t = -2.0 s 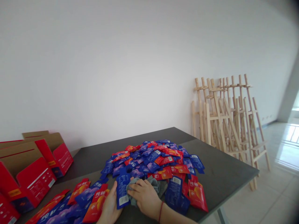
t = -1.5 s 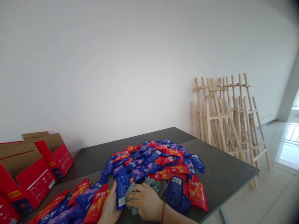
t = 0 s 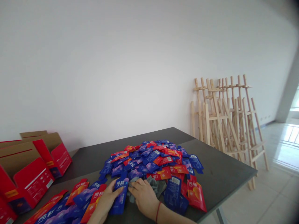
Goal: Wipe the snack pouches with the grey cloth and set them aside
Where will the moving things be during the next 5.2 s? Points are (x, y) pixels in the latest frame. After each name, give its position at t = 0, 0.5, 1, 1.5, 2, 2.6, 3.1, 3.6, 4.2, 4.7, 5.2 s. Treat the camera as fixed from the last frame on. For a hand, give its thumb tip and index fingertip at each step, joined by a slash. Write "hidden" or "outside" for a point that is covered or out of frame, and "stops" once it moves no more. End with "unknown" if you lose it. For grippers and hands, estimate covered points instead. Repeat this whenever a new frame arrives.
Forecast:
grey cloth: (149, 187) (144, 187) (145, 187) (143, 187) (139, 199) (138, 198) (137, 197) (140, 199) (142, 202) (139, 198) (140, 190)
blue snack pouch: (120, 195) (105, 194) (87, 194) stops
blue snack pouch: hidden (136, 174) (136, 174) (136, 174) (133, 181) (129, 182) (127, 188) (128, 190) (126, 194) (125, 191) (124, 192)
left hand: (124, 186)/(121, 178) (90, 192)/(87, 188) (104, 172)/(106, 173) (117, 169)/(117, 173) (128, 175)/(132, 178) (127, 177)/(133, 176) (128, 177)/(133, 177) (126, 177)/(131, 179) (129, 182)/(132, 181) (124, 182)/(127, 181) (124, 179)/(127, 180)
right hand: (133, 198)/(128, 191) (133, 199)/(127, 191) (132, 198)/(127, 191) (138, 193)/(131, 179) (137, 188)/(135, 175) (132, 203)/(124, 190) (136, 192)/(129, 186) (133, 208)/(125, 203) (140, 216)/(132, 218) (130, 203)/(122, 197) (138, 183)/(133, 174)

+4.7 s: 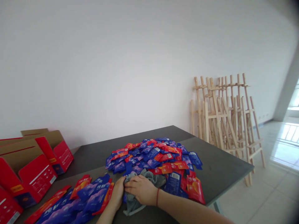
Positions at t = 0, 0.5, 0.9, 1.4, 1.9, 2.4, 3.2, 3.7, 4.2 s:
grey cloth: (140, 193) (141, 185) (142, 191) (143, 188) (144, 186) (138, 192) stops
blue snack pouch: (128, 184) (128, 186) (129, 186) (130, 187) (133, 178) (125, 190) (126, 181) (124, 181) hidden
left hand: (125, 178)/(129, 178) (125, 175)/(129, 176) (123, 183)/(126, 172) (124, 184)/(127, 176) (130, 186)/(129, 176) (129, 176)/(132, 178) (126, 175)/(132, 175) (123, 174)/(130, 173) (92, 186)/(90, 186)
right hand: (132, 197)/(124, 192) (139, 179)/(134, 171) (141, 195)/(132, 190) (138, 190)/(133, 184) (142, 185)/(136, 178) (134, 191)/(127, 181) (130, 205)/(122, 199) (131, 211)/(123, 207) (132, 209)/(124, 205)

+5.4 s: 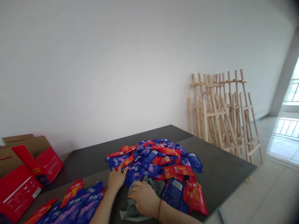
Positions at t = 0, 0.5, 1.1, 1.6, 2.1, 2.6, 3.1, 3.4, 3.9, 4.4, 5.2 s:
grey cloth: (138, 198) (137, 197) (140, 200) (140, 192) (137, 200) (136, 205) (136, 204) (141, 199) (139, 205) stops
red snack pouch: (127, 162) (133, 176) (135, 178) (123, 179) (128, 181) (128, 178) (129, 178) (125, 181) (114, 181) (78, 197) (82, 205)
left hand: (126, 168)/(121, 165) (124, 183)/(129, 176) (119, 186)/(123, 173) (124, 178)/(124, 175) (127, 180)/(129, 176) (126, 180)/(128, 176) (124, 177)/(132, 175) (123, 177)/(130, 173) (111, 177)/(112, 176) (77, 197)/(79, 191) (112, 209)/(118, 198)
right hand: (134, 206)/(127, 201) (142, 189)/(138, 171) (146, 187)/(137, 178) (148, 184)/(141, 171) (137, 191)/(128, 180) (133, 206)/(124, 197) (133, 207)/(123, 195) (137, 197)/(130, 185) (134, 213)/(124, 207) (134, 205)/(131, 199) (142, 196)/(131, 187)

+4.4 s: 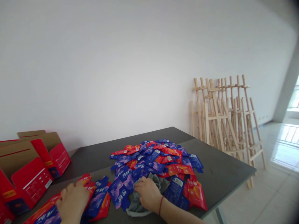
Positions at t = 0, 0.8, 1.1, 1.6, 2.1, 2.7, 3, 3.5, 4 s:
red snack pouch: (87, 189) (94, 190) stops
blue snack pouch: (119, 197) (123, 198) (121, 181) (131, 178) (130, 185) (132, 183) (130, 178) (133, 180) hidden
left hand: (86, 189)/(87, 184) (118, 201)/(123, 192) (122, 176)/(119, 177) (131, 177)/(132, 170) (131, 176)/(134, 176) (130, 177)/(132, 174) (127, 175)/(132, 174) (131, 178)/(131, 173) unknown
right hand: (137, 200)/(135, 194) (146, 191)/(136, 182) (148, 186)/(138, 174) (143, 186)/(136, 171) (137, 202)/(128, 195) (138, 193)/(132, 176) (134, 207)/(124, 200) (142, 190)/(135, 172) (135, 201)/(126, 189)

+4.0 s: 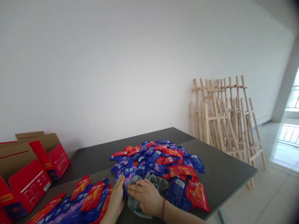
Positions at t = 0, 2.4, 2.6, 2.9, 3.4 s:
blue snack pouch: hidden (80, 203) (80, 206) (76, 209) (76, 209)
blue snack pouch: hidden (130, 186) (130, 186) (130, 186) (129, 178)
right hand: (136, 203)/(127, 191) (140, 198)/(131, 196) (140, 199)/(132, 196) (140, 199)/(132, 196) (145, 193)/(134, 181)

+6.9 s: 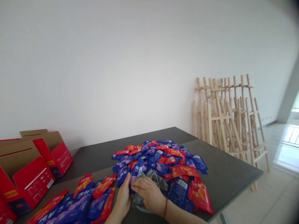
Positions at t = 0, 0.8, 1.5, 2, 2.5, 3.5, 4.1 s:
grey cloth: (147, 190) (145, 192) (146, 190) (145, 191) (147, 191) (144, 196) (145, 195)
blue snack pouch: (136, 175) (135, 179) (134, 182) (129, 174) (136, 186) (101, 197) (81, 203)
right hand: (137, 197)/(129, 189) (136, 204)/(126, 199) (146, 198)/(132, 180) (142, 202)/(128, 191) (148, 192)/(136, 174) (140, 199)/(130, 190) (143, 198)/(131, 188)

